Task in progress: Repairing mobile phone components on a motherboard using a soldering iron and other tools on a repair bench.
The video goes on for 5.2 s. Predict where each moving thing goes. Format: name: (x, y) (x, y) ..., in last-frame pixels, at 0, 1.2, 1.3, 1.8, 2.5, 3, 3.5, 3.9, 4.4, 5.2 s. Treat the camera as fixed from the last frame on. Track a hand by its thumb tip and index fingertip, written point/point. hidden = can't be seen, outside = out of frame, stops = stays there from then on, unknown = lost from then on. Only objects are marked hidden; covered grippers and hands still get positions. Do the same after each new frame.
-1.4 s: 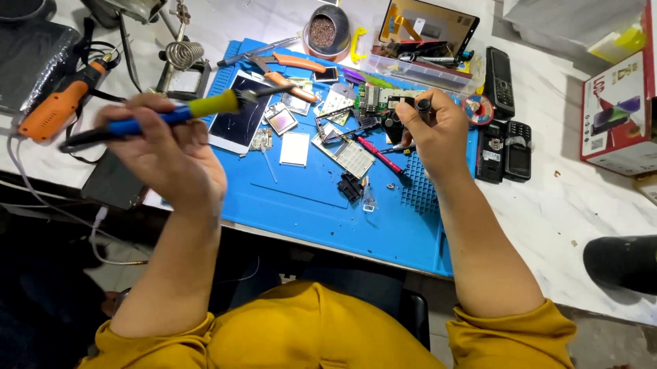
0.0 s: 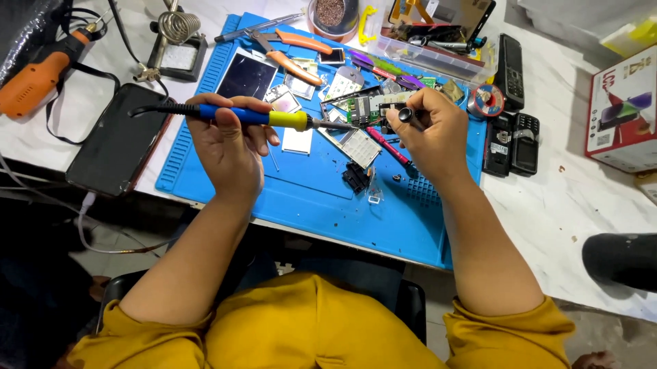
green phone motherboard: (384, 108) (379, 109) (380, 109) (381, 107) (372, 114) (365, 125) (361, 133) (380, 110) (387, 104) (377, 109)
small black-capped screwdriver: (410, 118) (406, 120) (407, 120) (408, 120) (397, 143) (391, 154) (383, 168) (412, 138) (423, 132) (404, 136)
left hand: (216, 113)/(221, 106) (225, 110)/(225, 103) (225, 110)/(227, 103) (234, 119)/(233, 111) (218, 112)/(220, 105) (218, 106)/(222, 99) (214, 108)/(218, 101) (207, 123)/(216, 111) (231, 123)/(220, 110) (230, 108)/(224, 92)
right hand: (395, 110)/(406, 119) (391, 109)/(400, 119) (391, 110)/(400, 119) (390, 109)/(400, 117) (376, 120)/(390, 130) (366, 133)/(382, 139) (363, 145)/(376, 149) (389, 116)/(402, 124) (399, 109)/(409, 118) (379, 116)/(394, 124)

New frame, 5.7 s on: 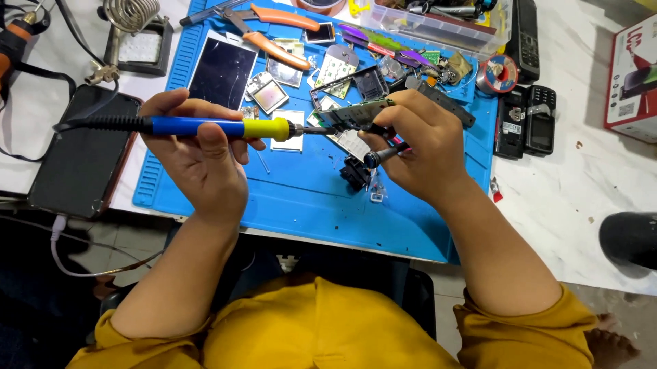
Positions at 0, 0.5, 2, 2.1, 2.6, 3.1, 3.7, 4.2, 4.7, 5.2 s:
blue and yellow soldering iron: (235, 128) (243, 129) (243, 132) (243, 130) (241, 129) (240, 130) (237, 126) (237, 125) (248, 130) (251, 128)
green phone motherboard: (359, 114) (362, 109) (381, 93) (383, 90) (380, 91) (379, 91) (376, 92) (374, 91) (376, 95) (381, 94)
small black-capped screwdriver: (383, 155) (393, 140) (415, 116) (418, 113) (417, 118) (416, 119) (413, 103) (418, 108) (412, 117) (413, 121)
left hand: (205, 129)/(186, 99) (211, 135)/(174, 75) (219, 146)/(202, 121) (221, 142)/(203, 120) (216, 142)/(203, 122) (218, 141)/(202, 121) (212, 136)/(199, 119) (213, 137)/(200, 121) (227, 140)/(212, 124) (228, 138)/(214, 124)
right hand: (361, 130)/(381, 127) (368, 118)/(388, 127) (390, 100)/(410, 112) (393, 99)/(411, 107) (390, 101)/(411, 112) (390, 102)/(410, 112) (386, 98)/(405, 105) (390, 100)/(408, 104) (381, 107)/(402, 112) (382, 108)/(401, 113)

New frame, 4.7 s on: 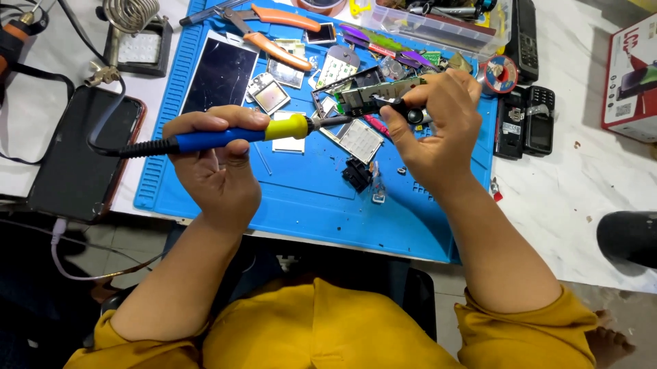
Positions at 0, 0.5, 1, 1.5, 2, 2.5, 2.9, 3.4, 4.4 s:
green phone motherboard: (382, 96) (387, 95) (384, 101) (390, 96) (389, 91) (395, 85) (391, 86) stops
small black-capped screwdriver: (418, 118) (419, 122) (416, 126) (422, 127) (428, 115) (434, 102) (431, 104) (429, 107) (425, 107)
left hand: (235, 143)/(219, 127) (237, 141)/(221, 126) (240, 144)/(225, 129) (247, 147)/(231, 132) (243, 147)/(227, 131) (250, 148)/(228, 130) (231, 149)/(210, 128) (241, 151)/(221, 128) (248, 145)/(230, 124)
right hand: (387, 108)/(407, 113) (388, 109)/(407, 114) (381, 113)/(401, 117) (389, 110)/(408, 115) (394, 102)/(412, 106) (403, 91)/(416, 97) (401, 92)/(413, 98) (400, 95)/(410, 102) (394, 97)/(410, 103)

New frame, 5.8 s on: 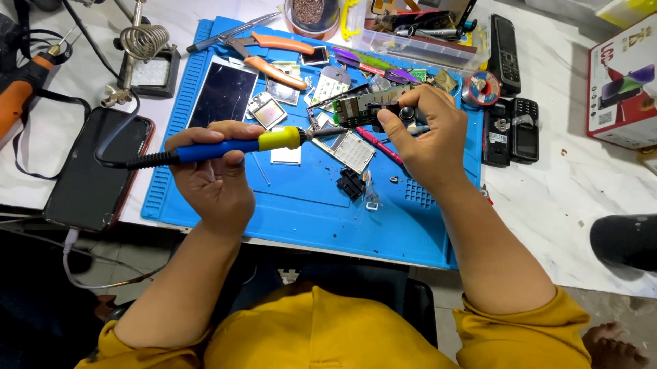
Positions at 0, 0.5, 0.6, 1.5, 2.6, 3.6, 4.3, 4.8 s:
green phone motherboard: (374, 106) (374, 106) (374, 107) (364, 120) (367, 115) stops
small black-capped screwdriver: (410, 116) (410, 117) (409, 117) (394, 120) stops
left hand: (236, 157)/(221, 140) (236, 155)/(220, 138) (234, 155)/(219, 138) (245, 149)/(227, 132) (240, 151)/(230, 137) (241, 151)/(235, 138) (242, 162)/(236, 141) (238, 162)/(230, 141)
right hand: (385, 107)/(395, 113) (386, 108)/(395, 112) (385, 110)/(395, 113) (370, 118)/(379, 126) (370, 118)/(381, 124) (371, 120)/(385, 124) stops

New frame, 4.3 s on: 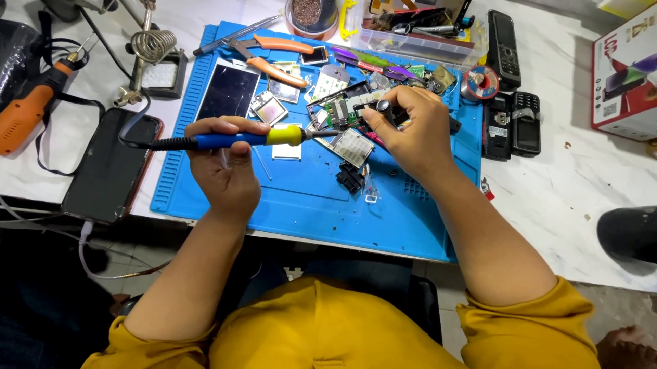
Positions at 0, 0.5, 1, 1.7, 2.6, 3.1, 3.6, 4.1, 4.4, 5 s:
blue and yellow soldering iron: (259, 138) (258, 137) (255, 137) (249, 136) (246, 133) (248, 133) (248, 133) (248, 133) (255, 134) (250, 131)
green phone motherboard: (363, 107) (364, 107) (363, 107) (362, 103) (363, 99) (361, 102) (364, 100) (359, 102) (361, 102) (349, 109)
left hand: (240, 148)/(236, 131) (237, 149)/(229, 130) (235, 147)/(229, 130) (229, 146)/(221, 131) (228, 142)/(221, 128) (229, 143)/(221, 128) (231, 143)/(221, 130) (230, 144)/(223, 127) (238, 143)/(230, 129) (241, 133)/(230, 121)
right hand: (368, 111)/(381, 114) (368, 110)/(382, 113) (368, 110)/(380, 111) (363, 111)/(380, 109) (371, 101)/(385, 103) (368, 105)/(384, 108) (370, 104)/(386, 105) (366, 106)/(382, 106) (364, 109)/(382, 105) (350, 119)/(363, 120)

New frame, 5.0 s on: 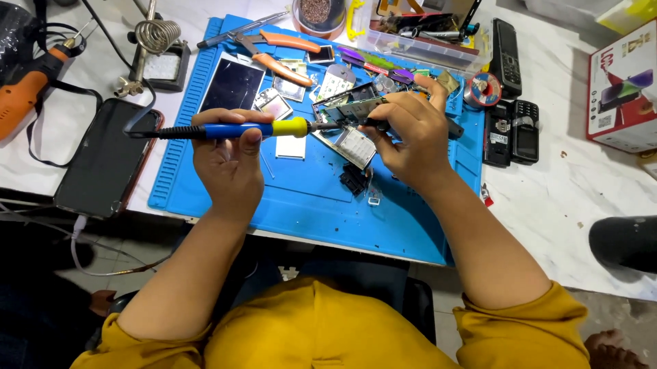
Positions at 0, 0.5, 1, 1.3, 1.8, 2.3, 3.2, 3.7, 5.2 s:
green phone motherboard: (359, 111) (355, 115) (368, 99) (367, 103) (366, 104) (363, 106) (371, 97) stops
small black-capped screwdriver: hidden hidden (397, 115) (398, 114) (396, 117) (392, 125) (399, 117) (402, 110) (411, 124)
left hand: (255, 131)/(243, 119) (254, 134)/(244, 122) (249, 141)/(239, 123) (250, 142)/(240, 125) (248, 139)/(241, 124) (250, 142)/(244, 127) (243, 142)/(234, 122) (234, 139)/(225, 121) (242, 134)/(237, 118)
right hand: (360, 121)/(373, 122) (353, 127)/(368, 125) (369, 109)/(383, 106) (371, 110)/(390, 107) (368, 113)/(385, 110) (364, 118)/(379, 115) (373, 109)/(388, 108) (378, 107)/(393, 103) (376, 109)/(393, 108)

